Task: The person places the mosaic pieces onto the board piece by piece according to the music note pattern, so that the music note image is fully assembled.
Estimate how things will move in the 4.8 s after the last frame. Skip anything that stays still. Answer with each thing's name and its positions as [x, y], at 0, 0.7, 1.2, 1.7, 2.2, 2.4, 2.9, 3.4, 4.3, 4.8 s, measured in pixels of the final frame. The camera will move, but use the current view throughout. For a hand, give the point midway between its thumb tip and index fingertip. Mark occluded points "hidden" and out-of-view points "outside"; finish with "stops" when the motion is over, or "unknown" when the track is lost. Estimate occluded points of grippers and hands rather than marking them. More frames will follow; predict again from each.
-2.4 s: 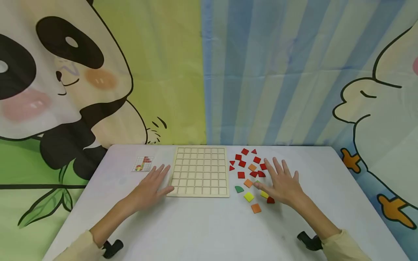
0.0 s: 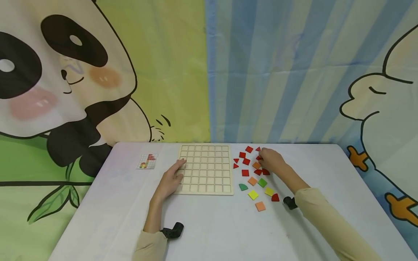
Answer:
red square tile: [260, 158] [260, 158] [244, 152] [218, 149] [212, 148] stops
right hand: [258, 163] [258, 163] [242, 155] [215, 151] [209, 150] stops

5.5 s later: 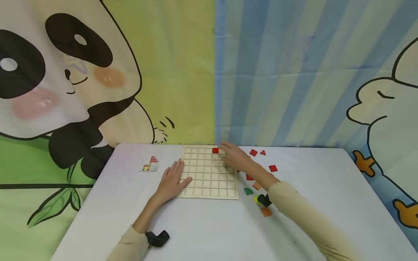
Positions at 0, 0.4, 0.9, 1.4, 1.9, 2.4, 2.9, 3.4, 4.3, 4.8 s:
red square tile: [250, 177] [250, 177] [250, 177] [250, 177] [250, 177] [250, 177] [250, 177] [250, 177] [244, 168] [211, 155]
right hand: [218, 153] [243, 165] [262, 174] [267, 188] [261, 192] [257, 193] [249, 193] [246, 187] [241, 173] [208, 158]

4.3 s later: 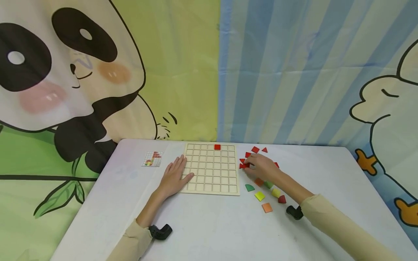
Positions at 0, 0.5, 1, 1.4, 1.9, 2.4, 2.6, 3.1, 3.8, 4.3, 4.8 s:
red square tile: [246, 165] [213, 152] stops
right hand: [243, 170] [210, 155] [207, 155] [210, 152] [232, 146] [233, 147] [232, 148] [222, 147] [216, 149] stops

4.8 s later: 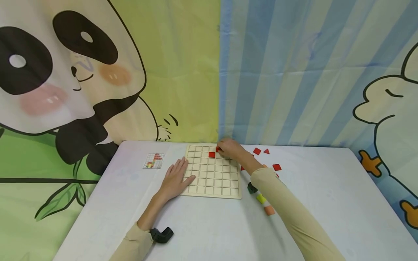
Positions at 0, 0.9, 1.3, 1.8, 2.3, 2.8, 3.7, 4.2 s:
right hand: [218, 152] [217, 151] [210, 152] [229, 156] [264, 182] [268, 188] [275, 171] [273, 169]

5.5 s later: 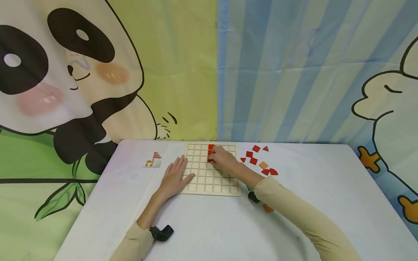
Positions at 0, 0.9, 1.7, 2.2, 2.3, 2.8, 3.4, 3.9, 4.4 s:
red square tile: [250, 154] [250, 154] [250, 154] [250, 154] [250, 154] [249, 153] [232, 151] [219, 153] [218, 153]
right hand: [209, 162] [220, 168] [258, 202] [249, 159] [247, 159] [246, 156] [228, 154] [216, 157] [215, 157]

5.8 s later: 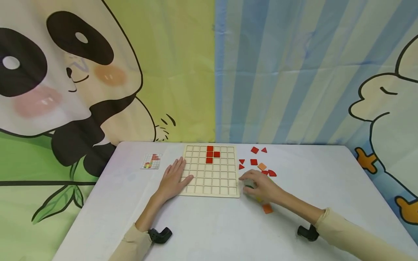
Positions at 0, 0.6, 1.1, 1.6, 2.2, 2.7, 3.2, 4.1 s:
red square tile: [254, 162] [254, 162] [255, 160] [236, 165] [222, 166] [218, 163] stops
right hand: [240, 186] [251, 162] [252, 163] [232, 168] [218, 169] [213, 167] [213, 164] [238, 191]

